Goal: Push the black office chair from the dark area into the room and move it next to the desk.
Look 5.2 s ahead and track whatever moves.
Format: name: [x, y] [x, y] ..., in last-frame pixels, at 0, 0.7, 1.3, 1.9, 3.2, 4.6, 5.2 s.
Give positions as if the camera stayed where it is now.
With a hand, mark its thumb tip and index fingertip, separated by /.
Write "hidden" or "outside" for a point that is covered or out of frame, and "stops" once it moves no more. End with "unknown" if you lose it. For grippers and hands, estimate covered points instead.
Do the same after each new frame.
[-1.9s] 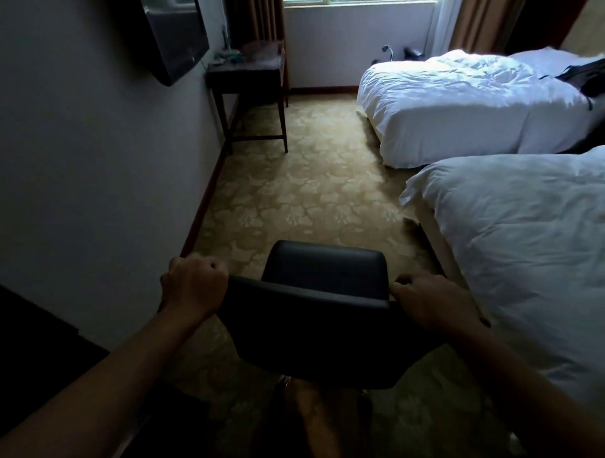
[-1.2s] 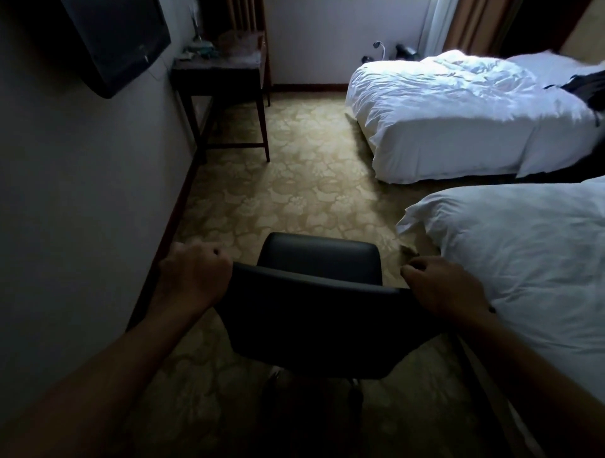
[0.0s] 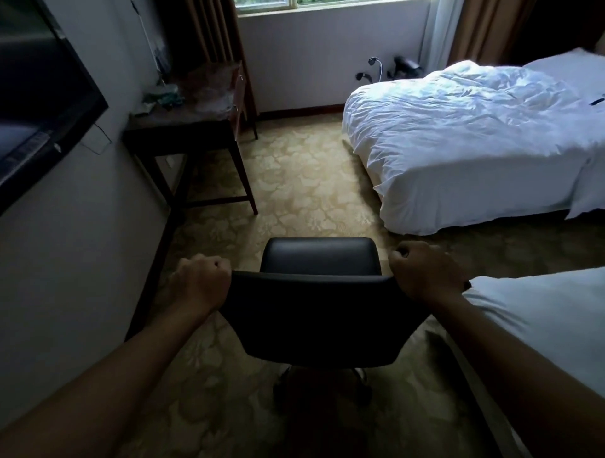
black office chair: [320, 302] [314, 190] [328, 150] [347, 114] [372, 71] [315, 60] [310, 50]
left hand: [215, 263]/[218, 270] [266, 173]/[270, 174] [294, 139]/[292, 144] [311, 102]/[309, 114] [352, 77]/[355, 86] [305, 60]/[307, 65] [302, 58]/[309, 59]
right hand: [395, 250]/[393, 265] [378, 154]/[380, 165] [382, 114]/[383, 125] [383, 87]/[384, 93] [385, 59]/[390, 64] [327, 44]/[332, 48] [318, 43]/[321, 47]

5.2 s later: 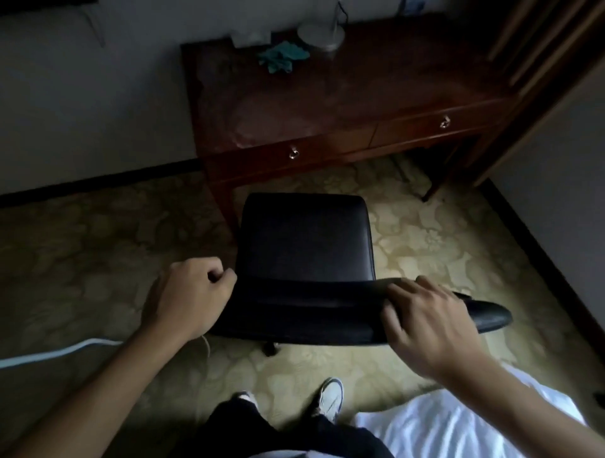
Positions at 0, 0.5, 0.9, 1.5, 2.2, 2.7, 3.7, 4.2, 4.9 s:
black office chair: [307, 279] [341, 281] [387, 272] [382, 239] [395, 205] [386, 169] [340, 116] [338, 115] [338, 127]
left hand: [231, 265]/[211, 293] [276, 283]/[267, 312] [320, 303]/[312, 313] [325, 262]/[323, 279] [342, 182]/[331, 199] [321, 138]/[318, 158] [270, 73]/[268, 95] [268, 76]/[267, 94] [283, 91]/[281, 107]
right hand: [386, 303]/[395, 317] [435, 281]/[435, 291] [453, 290]/[457, 297] [447, 275]/[432, 253] [441, 179]/[425, 174] [407, 131]/[417, 130] [348, 76]/[365, 78] [346, 76]/[365, 76] [359, 88]/[366, 94]

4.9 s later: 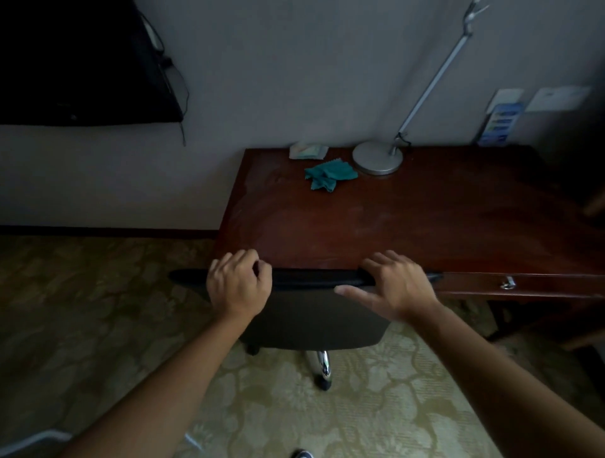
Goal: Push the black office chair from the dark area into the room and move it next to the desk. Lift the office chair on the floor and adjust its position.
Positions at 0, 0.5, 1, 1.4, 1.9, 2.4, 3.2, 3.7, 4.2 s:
black office chair: [314, 316] [346, 337] hidden hidden hidden hidden hidden hidden hidden
left hand: [260, 264]/[256, 276] [417, 264]/[408, 277] outside unknown
right hand: [340, 287]/[364, 276] [481, 306]/[473, 311] outside unknown

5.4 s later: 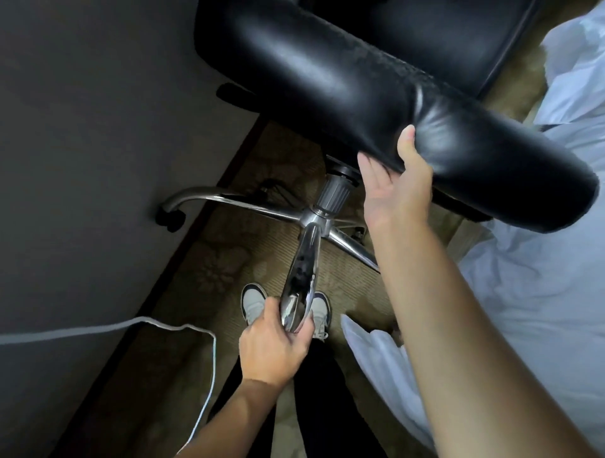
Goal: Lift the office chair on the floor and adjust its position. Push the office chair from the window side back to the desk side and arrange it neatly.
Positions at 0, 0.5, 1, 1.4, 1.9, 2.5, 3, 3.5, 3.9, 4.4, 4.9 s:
black office chair with worn seat: [369, 128] [350, 180] [325, 240] [323, 308] [294, 351] [277, 388] [283, 423] outside hidden hidden hidden
left hand: [310, 315]/[285, 312] [279, 362]/[254, 366] [258, 421]/[236, 373] [219, 393]/[184, 340] [196, 398]/[176, 357] outside/[179, 415] outside/[162, 446] outside unknown
right hand: [394, 127]/[391, 145] [359, 232]/[355, 220] [306, 350]/[314, 313] [281, 413]/[277, 383] outside outside outside/[264, 454] outside unknown

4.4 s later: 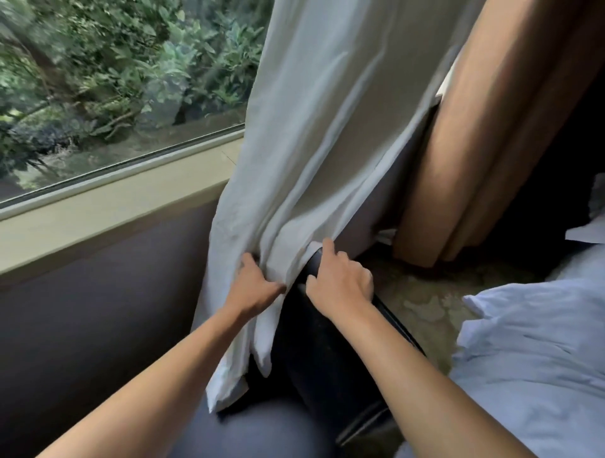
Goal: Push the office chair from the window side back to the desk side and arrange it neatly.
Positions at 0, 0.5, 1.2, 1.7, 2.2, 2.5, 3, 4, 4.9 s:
black office chair with worn seat: [321, 368] [309, 342] [305, 346] [278, 385] outside outside outside outside outside
white sheer curtain: [317, 151] [323, 120] [396, 140] [396, 140] [396, 140] [396, 140] [396, 140] hidden hidden
left hand: [286, 286]/[261, 262] [210, 242]/[198, 235] [278, 217]/[272, 215] [250, 225]/[241, 243] [121, 307]/[125, 302] [4, 433]/[3, 390] outside outside outside
right hand: [311, 270]/[328, 236] [313, 266]/[337, 248] [316, 278]/[332, 268] [291, 324]/[308, 304] [159, 429]/[174, 399] outside outside outside outside

